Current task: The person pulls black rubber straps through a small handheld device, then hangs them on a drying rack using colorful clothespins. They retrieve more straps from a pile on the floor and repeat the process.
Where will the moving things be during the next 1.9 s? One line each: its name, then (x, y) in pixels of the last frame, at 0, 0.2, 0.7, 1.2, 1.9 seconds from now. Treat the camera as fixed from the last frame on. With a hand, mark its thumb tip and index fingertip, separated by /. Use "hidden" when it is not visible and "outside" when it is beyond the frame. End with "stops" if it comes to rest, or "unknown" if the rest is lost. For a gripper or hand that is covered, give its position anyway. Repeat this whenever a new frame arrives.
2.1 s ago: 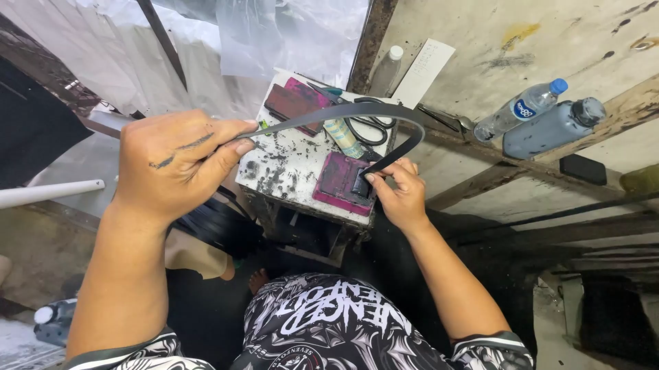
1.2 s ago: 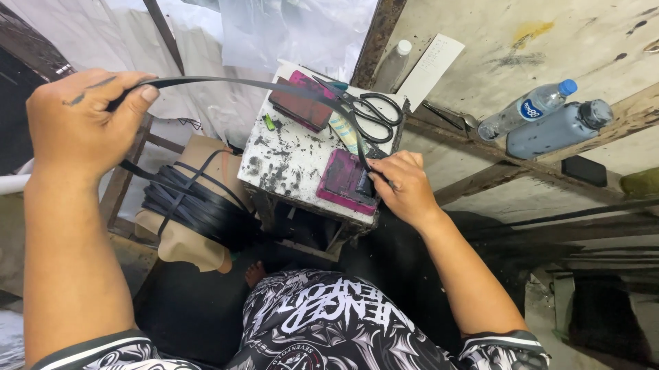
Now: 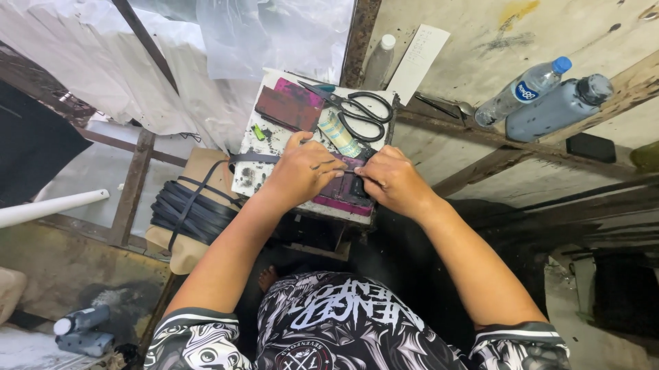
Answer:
long black rubber strap: (257, 157) (260, 158) (265, 159) (381, 181) (415, 194)
right hand: (363, 175)/(362, 178) (367, 177)/(369, 179) (385, 181)/(389, 185) (426, 191)/(431, 197) (498, 219)/(500, 222)

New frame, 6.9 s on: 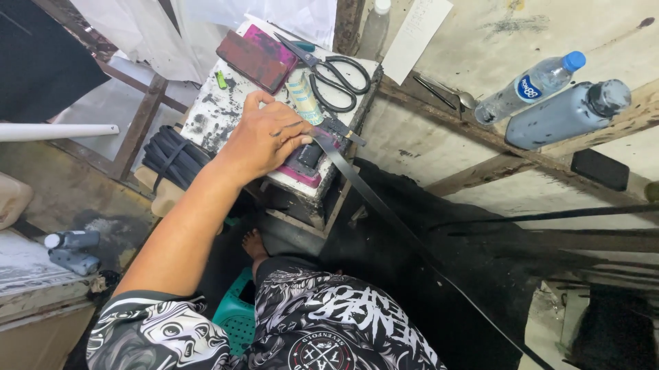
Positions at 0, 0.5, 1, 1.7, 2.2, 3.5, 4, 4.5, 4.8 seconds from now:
long black rubber strap: (404, 231) (406, 244) (453, 297) (447, 330) outside outside outside outside outside
left hand: (313, 137)/(308, 133) (321, 141)/(317, 139) (406, 156)/(398, 154) outside/(607, 303) outside outside unknown

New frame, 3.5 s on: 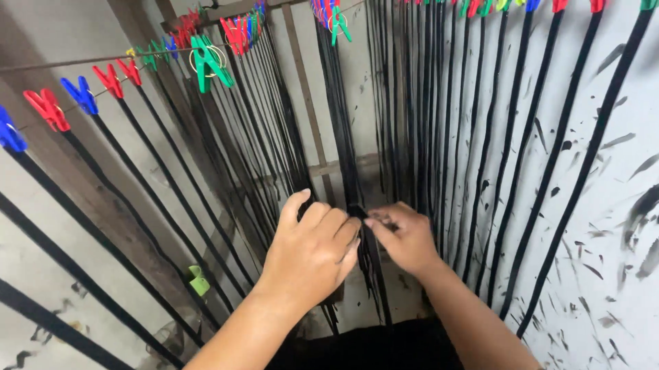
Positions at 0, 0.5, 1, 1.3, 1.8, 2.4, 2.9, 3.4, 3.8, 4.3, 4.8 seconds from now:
long black rubber strap: (375, 272) (379, 213) (385, 175) (393, 163) (403, 163) (439, 168) (461, 167) (464, 151) (470, 148) (482, 139) (477, 135)
left hand: (354, 240)/(354, 222) (337, 134)/(327, 97) (364, 38)/(323, 25) (331, 39)/(325, 23) (374, 45)/(362, 36) (490, 13)/outside (498, 3)/outside outside outside outside outside
right hand: (370, 222)/(369, 212) (382, 136)/(384, 130) (383, 89)/(385, 81) (380, 78)/(381, 68) (397, 77)/(397, 68) (444, 87)/(447, 75) (464, 77)/(467, 65) (474, 63)/(475, 53) (477, 53)/(487, 46) (476, 44)/(478, 32) (475, 42)/(479, 34)

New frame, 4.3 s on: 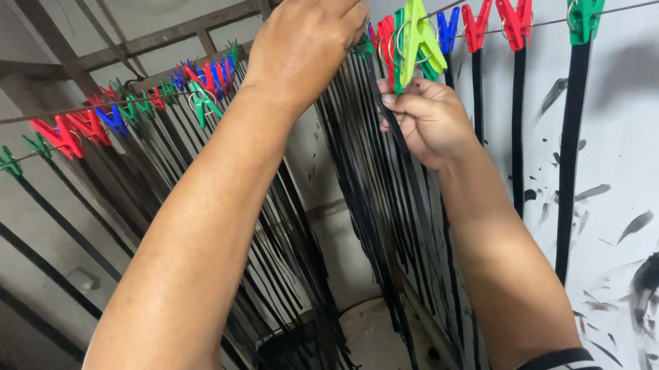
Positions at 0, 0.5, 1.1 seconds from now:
long black rubber strap: (420, 211) (413, 206) (399, 202)
green plastic clothespin: (364, 42) (371, 20) (346, 33)
left hand: (349, 28)/(345, 33) (361, 11)/(352, 10) (336, 20)/(329, 24)
right hand: (386, 100)/(385, 86) (385, 97)/(387, 87) (385, 145)/(374, 131)

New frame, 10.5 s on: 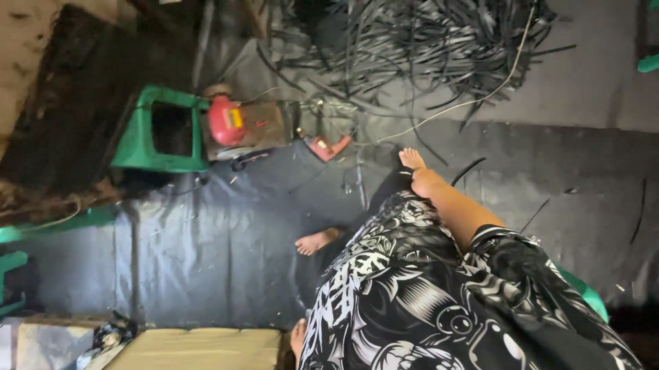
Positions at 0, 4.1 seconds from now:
left hand: (294, 347)/(300, 347) (354, 142)/(357, 136)
right hand: (411, 181)/(415, 183) (413, 41)/(414, 31)

